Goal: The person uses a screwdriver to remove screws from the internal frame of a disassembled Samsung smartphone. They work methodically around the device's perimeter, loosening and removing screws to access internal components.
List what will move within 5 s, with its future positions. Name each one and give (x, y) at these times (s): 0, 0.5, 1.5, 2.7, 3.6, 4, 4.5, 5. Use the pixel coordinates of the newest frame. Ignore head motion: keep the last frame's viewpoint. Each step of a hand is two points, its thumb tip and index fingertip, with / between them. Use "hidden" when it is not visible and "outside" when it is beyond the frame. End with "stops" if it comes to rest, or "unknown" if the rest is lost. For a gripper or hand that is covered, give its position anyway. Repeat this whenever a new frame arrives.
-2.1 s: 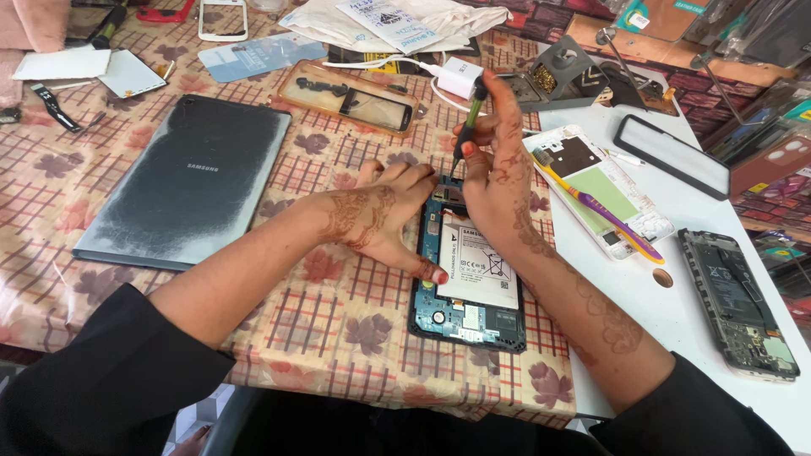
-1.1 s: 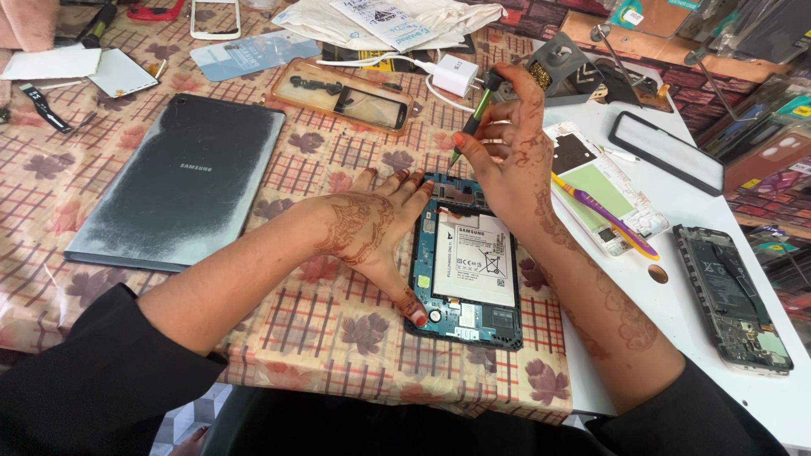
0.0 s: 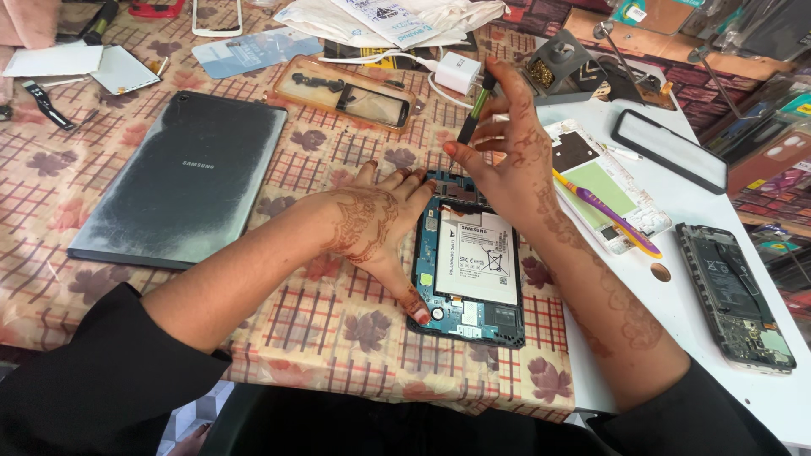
black and green precision screwdriver: (473, 115) (470, 117) (466, 135) (491, 124) (462, 120) (475, 120) stops
right hand: (452, 150)/(495, 66) (456, 144)/(500, 65) (452, 142)/(504, 112) (477, 130)/(523, 82) (458, 138)/(485, 73) (461, 139)/(500, 70) (451, 147)/(496, 73) (456, 146)/(500, 70)

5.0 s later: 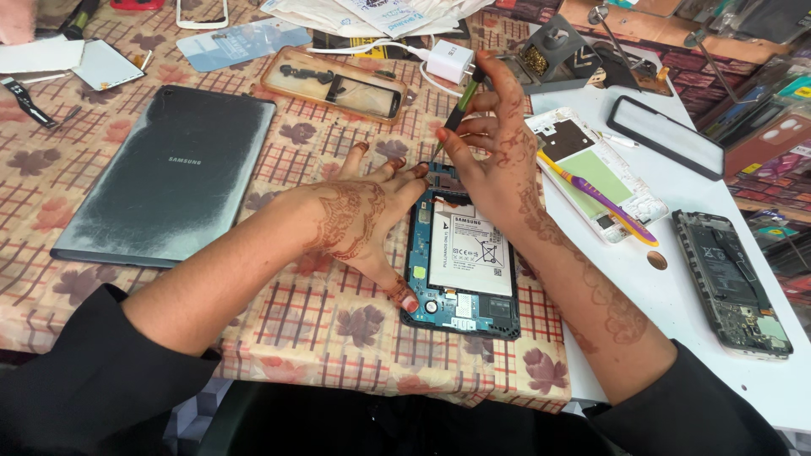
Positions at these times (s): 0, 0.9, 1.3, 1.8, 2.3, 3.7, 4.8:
black and green precision screwdriver: (457, 111) (463, 111) (462, 112) (463, 116) (452, 131) (484, 111) (521, 111)
left hand: (399, 314)/(417, 181) (396, 315)/(415, 182) (399, 319)/(416, 183) (398, 316)/(414, 182) (399, 319)/(413, 180) (421, 313)/(430, 165) (415, 286)/(423, 188)
right hand: (445, 137)/(488, 56) (462, 137)/(502, 56) (460, 136)/(503, 56) (454, 136)/(508, 72) (438, 143)/(490, 103) (477, 122)/(538, 74) (507, 124)/(560, 53)

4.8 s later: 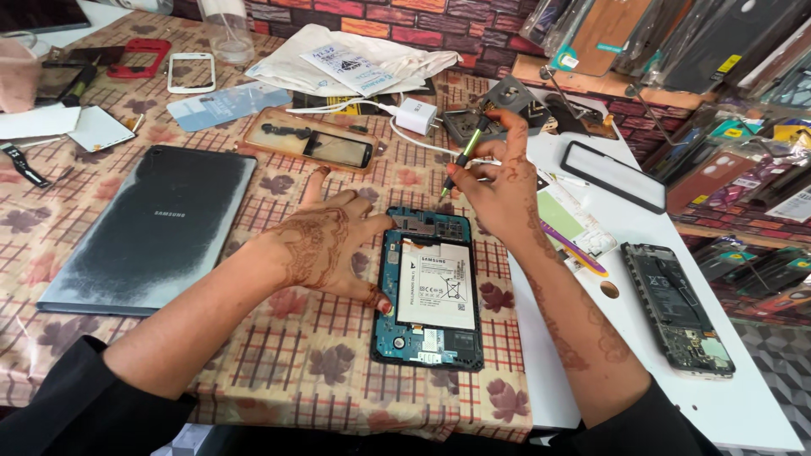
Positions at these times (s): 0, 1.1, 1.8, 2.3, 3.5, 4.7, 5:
left hand: (378, 315)/(385, 227) (375, 310)/(386, 222) (383, 313)/(390, 218) (403, 356)/(417, 230) stops
right hand: (453, 169)/(490, 112) (465, 168)/(497, 109) (471, 184)/(498, 123) (456, 186)/(491, 128) (456, 181)/(488, 123) (471, 181)/(492, 121) (461, 180)/(496, 120)

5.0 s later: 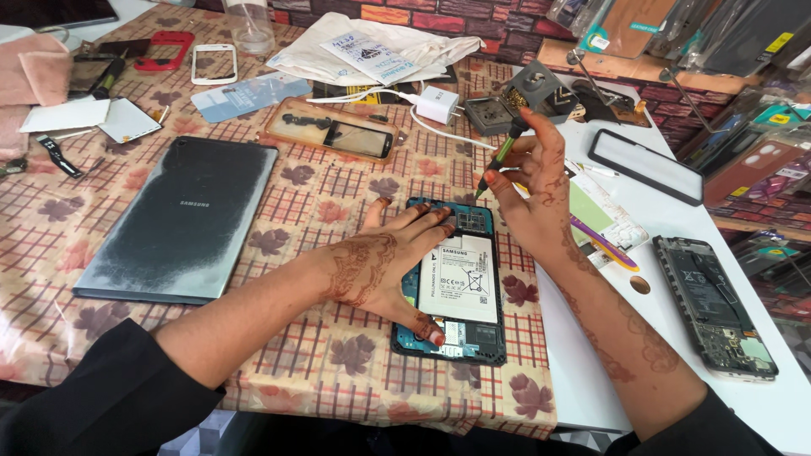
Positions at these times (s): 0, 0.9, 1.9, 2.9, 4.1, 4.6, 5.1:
right hand: (488, 174)/(527, 112) (493, 171)/(530, 108) (481, 181)/(514, 122) (500, 173)/(523, 117) (498, 170)/(528, 122) (491, 174)/(522, 115) (499, 173)/(522, 111)

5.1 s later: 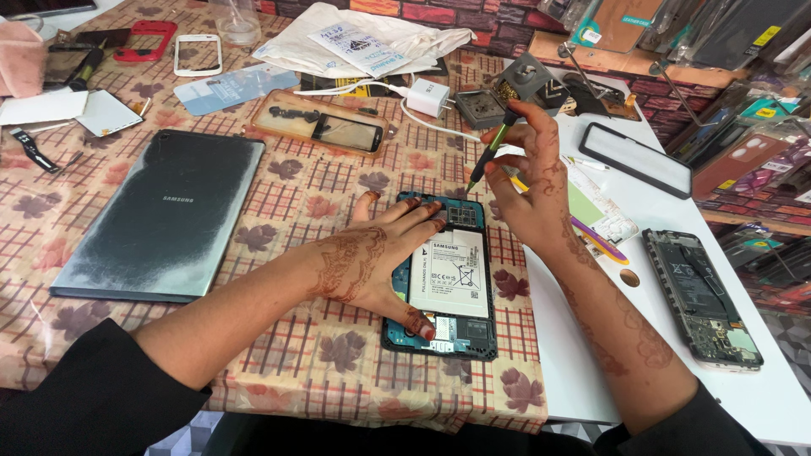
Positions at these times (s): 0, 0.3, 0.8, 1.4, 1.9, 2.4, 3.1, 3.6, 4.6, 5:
black and green precision screwdriver: (489, 152) (490, 152) (486, 152) (489, 152) (490, 153) (504, 143) (435, 178) (449, 168) (517, 284) (503, 296)
right hand: (489, 166)/(513, 103) (487, 170)/(518, 101) (476, 171)/(506, 110) (490, 168)/(515, 100) (492, 172)/(513, 107) (501, 164)/(543, 101) (436, 186)/(476, 157) (446, 175)/(496, 134) (486, 325)/(569, 233) (475, 338)/(545, 249)

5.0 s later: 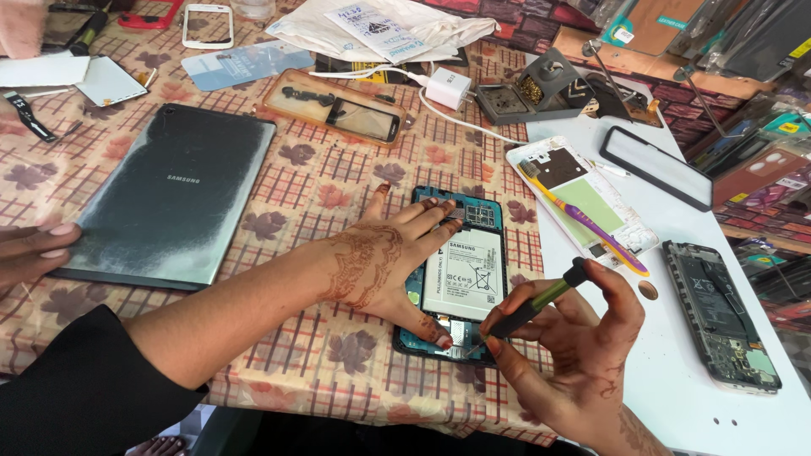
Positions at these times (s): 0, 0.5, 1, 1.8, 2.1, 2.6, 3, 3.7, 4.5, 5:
black and green precision screwdriver: (532, 307) (528, 308) (511, 338) (514, 338) (517, 328) (517, 338) stops
right hand: (497, 348)/(584, 261) (494, 349)/(579, 263) (491, 364)/(560, 325) (495, 362)/(569, 318) (506, 357)/(571, 306) (495, 360)/(576, 321) (500, 362)/(573, 321) (500, 370)/(576, 332) (515, 368)/(582, 326) (508, 357)/(598, 324)

